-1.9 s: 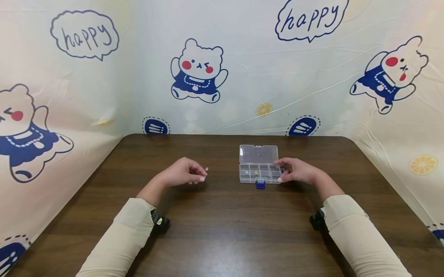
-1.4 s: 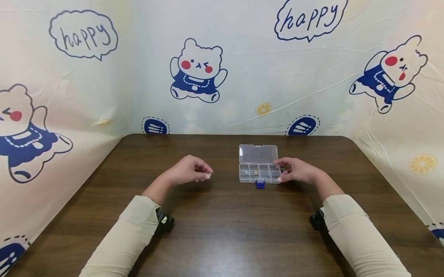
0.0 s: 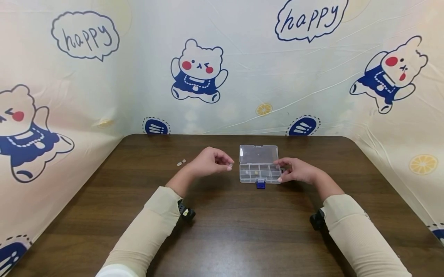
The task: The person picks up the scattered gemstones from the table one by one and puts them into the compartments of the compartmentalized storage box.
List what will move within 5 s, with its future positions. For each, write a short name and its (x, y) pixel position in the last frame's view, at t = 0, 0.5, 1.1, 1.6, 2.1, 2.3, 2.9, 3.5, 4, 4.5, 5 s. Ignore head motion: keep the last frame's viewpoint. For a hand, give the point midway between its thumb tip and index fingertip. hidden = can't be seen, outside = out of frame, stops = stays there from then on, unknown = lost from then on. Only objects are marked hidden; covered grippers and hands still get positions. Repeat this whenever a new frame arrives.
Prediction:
pale lilac gemstone: (231, 165) (240, 166) (248, 166) (253, 166) (259, 166) (261, 165) (264, 165) (265, 167) stops
left hand: (225, 168) (235, 167) (242, 168) (247, 169) (252, 167) (254, 166) (257, 166) (257, 167) (256, 166) (252, 164) (245, 163)

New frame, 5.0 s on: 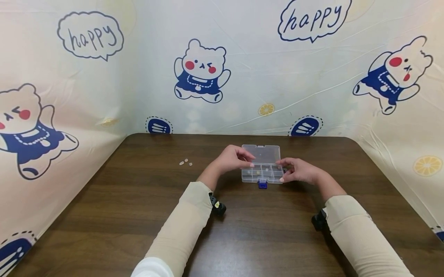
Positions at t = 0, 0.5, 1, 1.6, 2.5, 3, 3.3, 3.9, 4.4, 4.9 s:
left hand: (247, 163) (241, 163) (232, 161) (223, 161) (210, 163) (202, 165) (200, 168) (197, 171) stops

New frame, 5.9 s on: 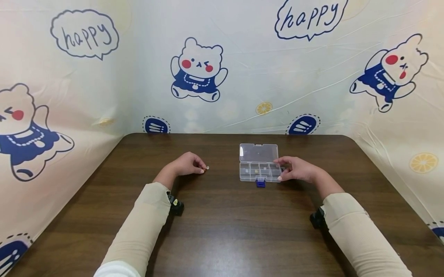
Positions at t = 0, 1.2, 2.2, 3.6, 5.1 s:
orange gemstone: (205, 169) (207, 167) (215, 162) (240, 159) (266, 160)
left hand: (197, 172) (200, 166) (210, 162) (235, 160) (260, 161)

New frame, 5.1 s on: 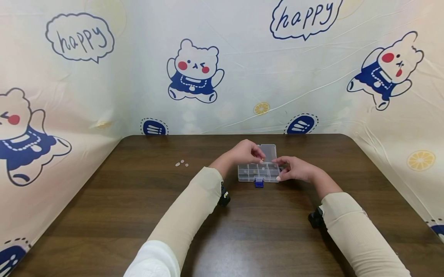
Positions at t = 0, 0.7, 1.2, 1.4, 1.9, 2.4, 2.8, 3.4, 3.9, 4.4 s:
orange gemstone: (263, 160) (271, 164) stops
left hand: (257, 162) (264, 165) (264, 166) (265, 165) (258, 164) (250, 163) (245, 163) (237, 161) (227, 160) (218, 161)

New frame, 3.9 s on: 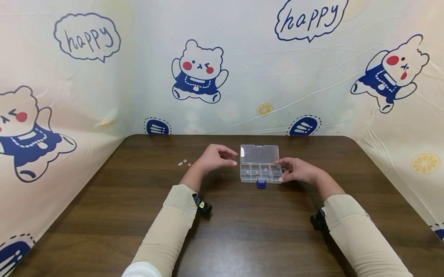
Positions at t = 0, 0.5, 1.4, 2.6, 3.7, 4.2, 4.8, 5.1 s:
round white gemstone: (209, 169) (209, 169) (209, 169) (209, 169) (211, 168) (212, 167) (215, 165) (218, 165)
left hand: (230, 160) (221, 161) (205, 164) (203, 170) (204, 170) (204, 168) (207, 167) (211, 166)

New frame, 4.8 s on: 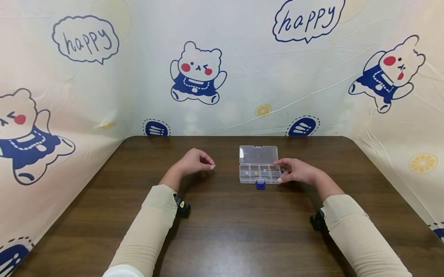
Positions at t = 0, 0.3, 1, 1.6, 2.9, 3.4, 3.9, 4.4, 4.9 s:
round white gemstone: (214, 166) (217, 165) (225, 165) (233, 165) (243, 172) (244, 174) stops
left hand: (207, 168) (210, 167) (218, 166) (226, 168) (236, 172) (236, 173) (232, 169) (225, 166) (216, 165)

